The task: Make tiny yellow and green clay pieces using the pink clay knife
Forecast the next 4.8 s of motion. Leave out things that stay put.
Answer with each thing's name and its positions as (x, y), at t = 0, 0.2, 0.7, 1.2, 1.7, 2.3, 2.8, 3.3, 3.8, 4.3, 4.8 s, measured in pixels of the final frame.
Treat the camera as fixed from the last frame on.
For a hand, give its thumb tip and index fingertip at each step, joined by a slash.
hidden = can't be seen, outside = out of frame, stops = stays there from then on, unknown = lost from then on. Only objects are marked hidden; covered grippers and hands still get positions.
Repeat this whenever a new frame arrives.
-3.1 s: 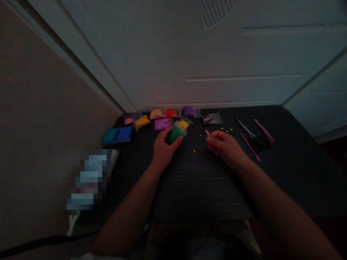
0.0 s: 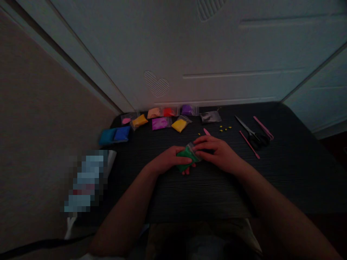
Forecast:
small bag of green clay: (187, 157) (187, 159) (188, 161) (186, 159) (177, 148) (171, 141) (171, 140) (172, 140) (173, 140) (173, 140) (175, 142)
left hand: (192, 162)/(196, 160) (193, 164)/(196, 163) (193, 166)/(196, 165) (191, 164)/(193, 162) (180, 149)/(184, 147) (173, 138)/(177, 136) (173, 137)/(176, 136) (174, 137)/(178, 136) (175, 138)/(178, 136) (175, 138)/(178, 137) (174, 136)/(181, 137)
right hand: (199, 154)/(192, 151) (198, 158)/(190, 155) (196, 160)/(192, 159) (204, 146)/(200, 146) (207, 143)/(199, 140) (203, 146)/(201, 145) (208, 137)/(205, 137) (213, 142)/(215, 137) (216, 139)/(213, 136) (220, 138)/(217, 140) (200, 147)/(201, 147)

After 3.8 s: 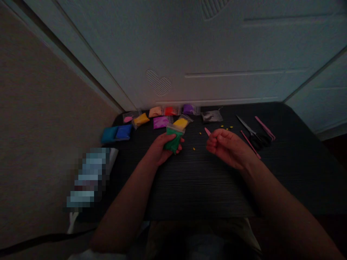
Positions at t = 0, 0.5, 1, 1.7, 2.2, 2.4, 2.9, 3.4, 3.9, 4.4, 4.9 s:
small bag of green clay: (173, 139) (174, 139) (176, 141) (176, 140) (185, 151) (186, 152) (191, 162) (191, 162) (191, 162) (190, 161) (189, 159)
left hand: (176, 137)/(179, 135) (176, 136)/(179, 135) (175, 135)/(182, 136) (172, 131)/(182, 134) (189, 148)/(193, 146) (190, 151)/(194, 148) (197, 166)/(200, 163) (198, 166)/(199, 164) (198, 165)/(199, 163) (197, 165)/(197, 163) (195, 161)/(198, 159)
right hand: (217, 138)/(215, 136) (221, 137)/(218, 139) (201, 147)/(202, 146) (208, 141)/(203, 139) (198, 149)/(195, 148) (198, 150)/(196, 150) (197, 152)/(194, 153) (198, 153)/(197, 155) stops

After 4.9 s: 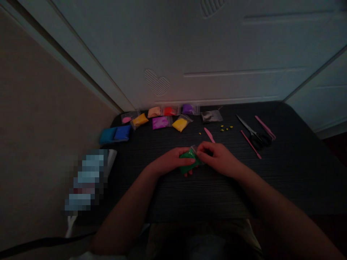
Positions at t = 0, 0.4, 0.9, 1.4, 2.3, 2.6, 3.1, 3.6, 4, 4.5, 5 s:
small bag of green clay: (189, 160) (188, 160) (188, 160) (187, 158) (186, 156) (186, 155) (186, 154) (186, 150) (187, 151) (187, 154) (189, 156)
left hand: (195, 162)/(198, 160) (195, 161)/(196, 159) (196, 162)/(196, 160) (195, 160)/(196, 157) (193, 157)/(195, 154) (193, 156)/(194, 153) (192, 154)/(194, 152) (191, 152)/(192, 148) (192, 153)/(193, 149) (194, 156)/(195, 153) (195, 158)/(197, 158)

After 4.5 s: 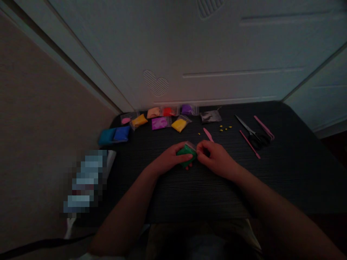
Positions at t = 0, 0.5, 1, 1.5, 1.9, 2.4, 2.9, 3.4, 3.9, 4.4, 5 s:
small bag of green clay: (187, 155) (188, 157) (191, 144) (191, 146) stops
left hand: (193, 157)/(194, 153) (194, 159)/(196, 158) (189, 148)/(189, 148) (190, 150)/(189, 150) (191, 152)/(190, 151) (192, 152)/(190, 152) (191, 151)/(189, 151) (185, 142)/(187, 146) (179, 138)/(183, 145) (180, 139)/(180, 143) (187, 146)/(183, 147)
right hand: (198, 154)/(199, 155) (198, 155)/(199, 156) (205, 142)/(204, 144) stops

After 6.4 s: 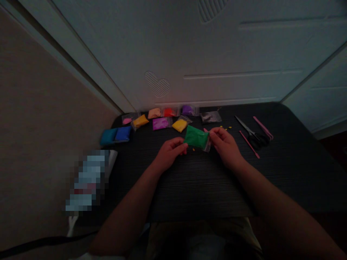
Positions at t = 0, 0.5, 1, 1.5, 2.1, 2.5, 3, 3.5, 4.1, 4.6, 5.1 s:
small bag of green clay: (197, 138) (197, 139) (163, 123) (146, 128) (143, 132) stops
left hand: (187, 145)/(187, 151) (189, 144)/(190, 142) (162, 129)/(162, 130) (141, 128)/(149, 133) (143, 129)/(150, 132) stops
right hand: (211, 133)/(209, 135) (210, 133)/(209, 135) (209, 135)/(205, 131) (205, 144)/(202, 142) (206, 143)/(204, 142) (205, 143)/(202, 139) (200, 144)/(205, 145) (200, 144)/(205, 146) (200, 145)/(207, 146) (200, 146)/(206, 147) (199, 147)/(203, 147)

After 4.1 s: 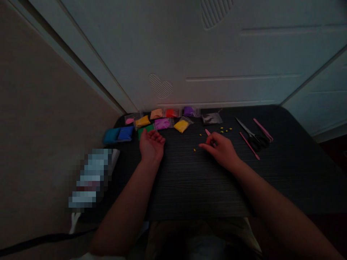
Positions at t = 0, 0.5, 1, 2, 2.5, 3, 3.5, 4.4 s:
right hand: (201, 145)/(208, 146) (201, 146)/(207, 147) (200, 147)/(204, 147) (205, 140)/(206, 141) (209, 136)/(205, 131) (213, 133)/(212, 136) (218, 129)/(215, 136) (218, 132)/(216, 135)

